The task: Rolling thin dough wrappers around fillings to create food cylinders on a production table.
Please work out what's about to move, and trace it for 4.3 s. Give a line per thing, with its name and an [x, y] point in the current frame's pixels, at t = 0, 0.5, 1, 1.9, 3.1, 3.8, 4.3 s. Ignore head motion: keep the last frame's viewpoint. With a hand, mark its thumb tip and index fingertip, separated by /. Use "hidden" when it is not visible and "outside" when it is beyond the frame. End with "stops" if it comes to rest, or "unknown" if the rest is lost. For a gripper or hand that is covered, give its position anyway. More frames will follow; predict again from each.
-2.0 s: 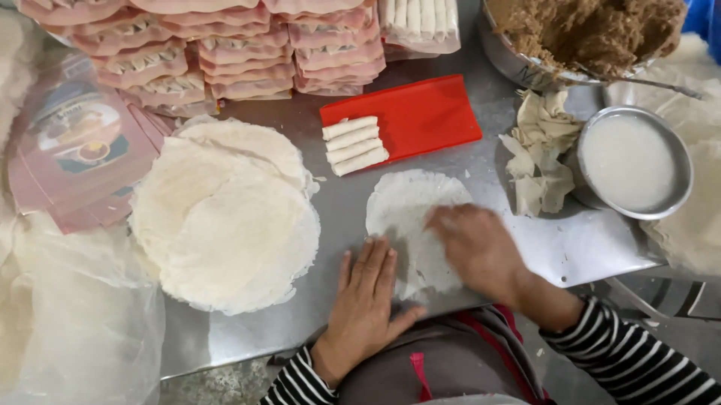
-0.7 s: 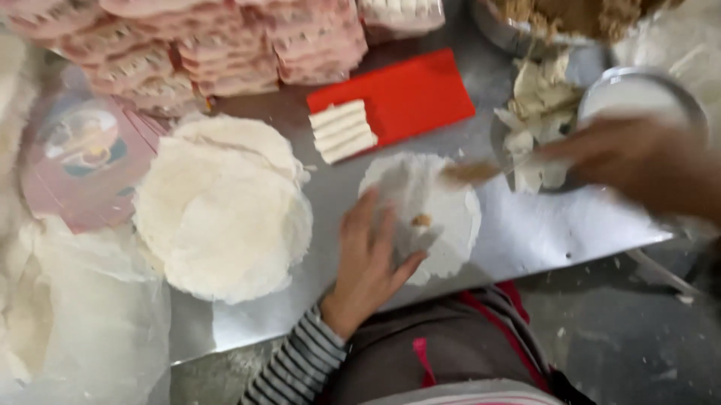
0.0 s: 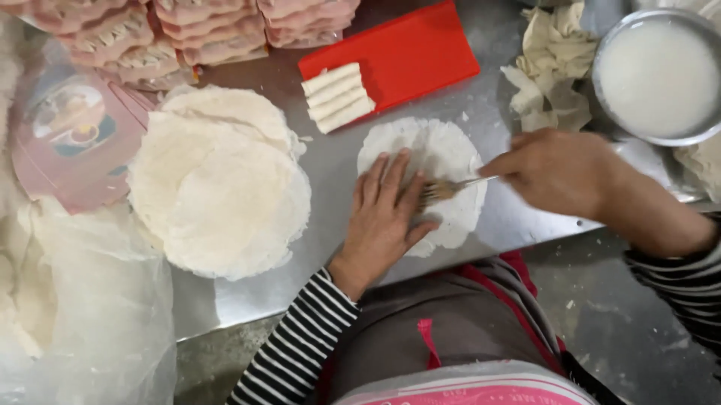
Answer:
thin dough wrapper: [426, 182] [426, 182] [428, 153] [415, 156] [418, 185] [420, 189] [414, 192]
metal fork: [467, 182] [505, 77] [543, 47] outside stops
left hand: [435, 221]/[417, 170] [414, 251]/[382, 196] [422, 189]/[414, 177] [360, 179]/[365, 157] [417, 223]/[418, 197] [419, 238]/[429, 207] [432, 242]/[420, 210]
right hand: [507, 167]/[480, 168] [559, 96]/[536, 84] unknown

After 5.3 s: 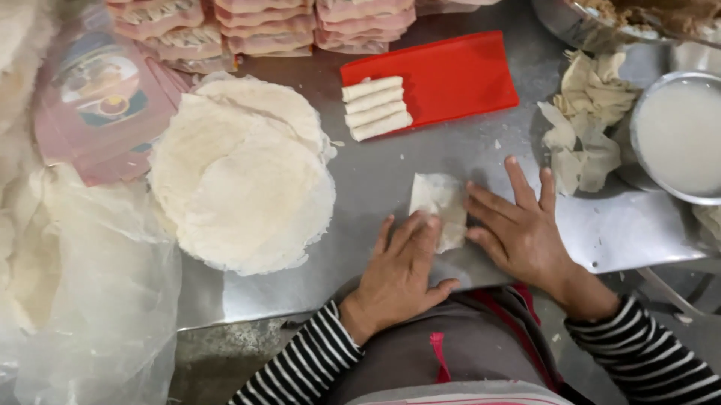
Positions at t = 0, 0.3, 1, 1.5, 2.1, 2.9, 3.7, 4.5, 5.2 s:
thin dough wrapper: [438, 209] [445, 203] [438, 188] [449, 194] [444, 200] [442, 172] [447, 221] [424, 228] [366, 51]
left hand: [456, 278]/[437, 217] [457, 285]/[433, 196] [439, 227]/[440, 211] [440, 215]/[442, 189] [429, 215]/[430, 189] [432, 181]/[436, 156] [443, 228]/[446, 199] [430, 248]/[426, 205] [353, 64]/[352, 47]
right hand: [463, 239]/[460, 199] [443, 241]/[448, 234] [447, 219]/[450, 210] [449, 202]/[452, 196] [450, 210]/[454, 198] [448, 180]/[446, 161] [461, 233]/[455, 201] [446, 241]/[427, 228] [383, 58]/[373, 41]

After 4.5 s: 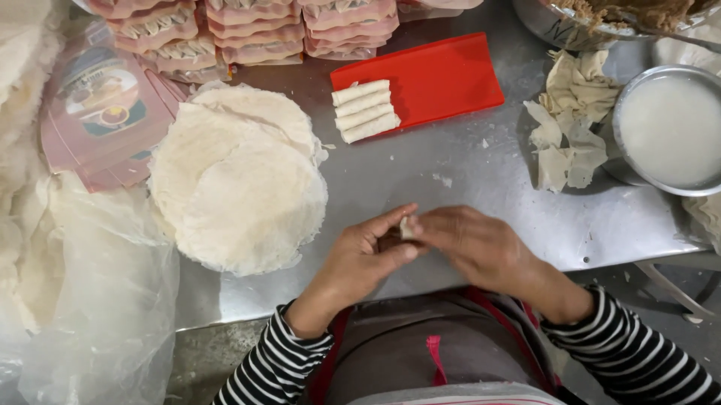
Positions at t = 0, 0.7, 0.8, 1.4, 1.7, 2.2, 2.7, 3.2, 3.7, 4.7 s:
thin dough wrapper: [408, 227] [354, 62] [357, 74] [374, 88] [372, 90] [358, 76] stops
thin dough wrapper: hidden hidden hidden hidden hidden [241, 207] [382, 172] [389, 185] [383, 171] [377, 180]
left hand: [417, 247]/[413, 206] [342, 73]/[341, 58] [345, 82]/[345, 73] [401, 141]/[358, 80] [404, 143]/[350, 77] [290, 225]/[276, 196] [289, 156]/[344, 148] [352, 232]/[342, 189] [357, 223]/[365, 195] [338, 249]/[338, 242]
right hand: [431, 240]/[411, 227] [370, 67]/[360, 52] [374, 69]/[360, 57] [389, 87]/[367, 80] [391, 90]/[378, 69] [477, 170]/[471, 154] [437, 149]/[430, 128] [456, 191]/[449, 179] [388, 217]/[379, 209] [383, 217]/[377, 208]

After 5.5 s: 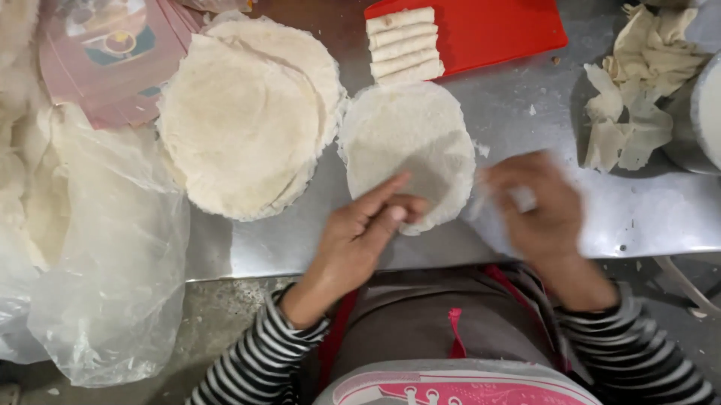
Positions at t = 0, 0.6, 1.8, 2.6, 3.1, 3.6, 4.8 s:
thin dough wrapper: [408, 152] [296, 118] [389, 176] [444, 205] [477, 221] [503, 205] [459, 236]
thin dough wrapper: hidden hidden hidden [395, 193] [402, 184] [451, 217] [297, 143]
left hand: [400, 211]/[408, 176] [249, 144]/[241, 155] [443, 189]/[439, 160] [419, 170]/[420, 150] [455, 195]/[457, 159] [439, 195]/[457, 176] [432, 245]/[426, 157]
right hand: [492, 182]/[487, 175] [564, 189]/[560, 163] [458, 199]/[449, 198] [480, 187]/[476, 177] [482, 186]/[477, 169] [501, 178]/[498, 164] [485, 234]/[469, 224]

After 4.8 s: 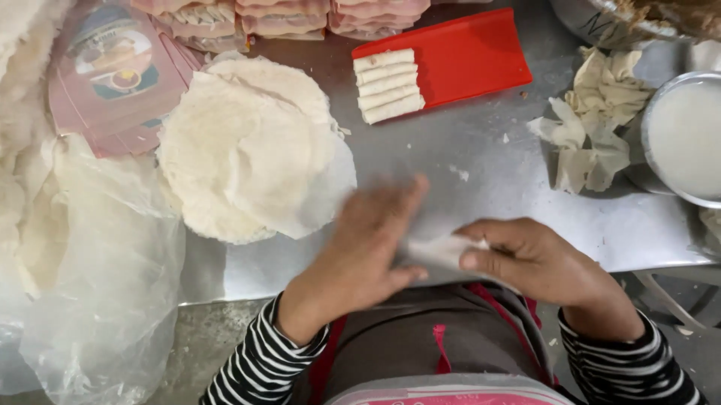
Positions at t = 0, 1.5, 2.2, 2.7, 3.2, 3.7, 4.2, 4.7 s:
metal fork: [682, 32] [682, 32] [682, 32] [682, 32] outside outside outside outside
thin dough wrapper: [442, 254] [453, 208] stops
left hand: [419, 265]/[409, 183] [409, 237]/[404, 222] [408, 238]/[398, 247] [451, 252]/[441, 195] [441, 282]/[440, 231] [428, 278]/[408, 252] [430, 278]/[410, 255] [426, 271]/[408, 248]
right hand: [468, 254]/[453, 244] [582, 190]/[636, 138] [443, 208]/[452, 145] [530, 185]/[537, 140] outside outside outside outside

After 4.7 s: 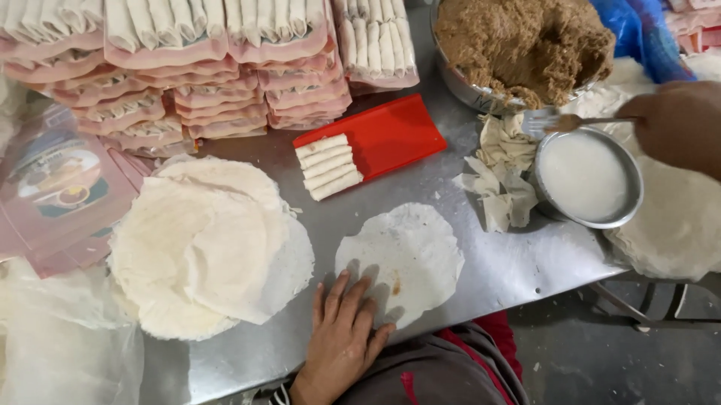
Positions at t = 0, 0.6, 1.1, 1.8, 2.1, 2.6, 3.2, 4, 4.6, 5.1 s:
metal fork: [586, 120] [515, 84] [592, 101] [607, 60] [581, 86] [439, 270] [440, 266] hidden hidden hidden
thin dough wrapper: [400, 264] [400, 264] [400, 264] [400, 264] [400, 264] [400, 264] [400, 264] [400, 264] [406, 238] [402, 241]
left hand: [393, 327]/[372, 307] [392, 321]/[372, 307] [394, 323]/[373, 304] [393, 321]/[375, 304] [394, 322]/[370, 323] [403, 293]/[396, 267] [406, 304]/[388, 260] [374, 324]/[376, 308] [376, 284]/[382, 266] [377, 278]/[378, 272]
right hand: [643, 113]/[621, 113] [557, 85]/[543, 79] [648, 101]/[630, 95] [667, 75]/[653, 67] [631, 75]/[618, 72] [492, 261]/[464, 257] [486, 253]/[457, 248] [623, 172]/[592, 176] [414, 284]/[404, 269] [428, 285]/[420, 268]

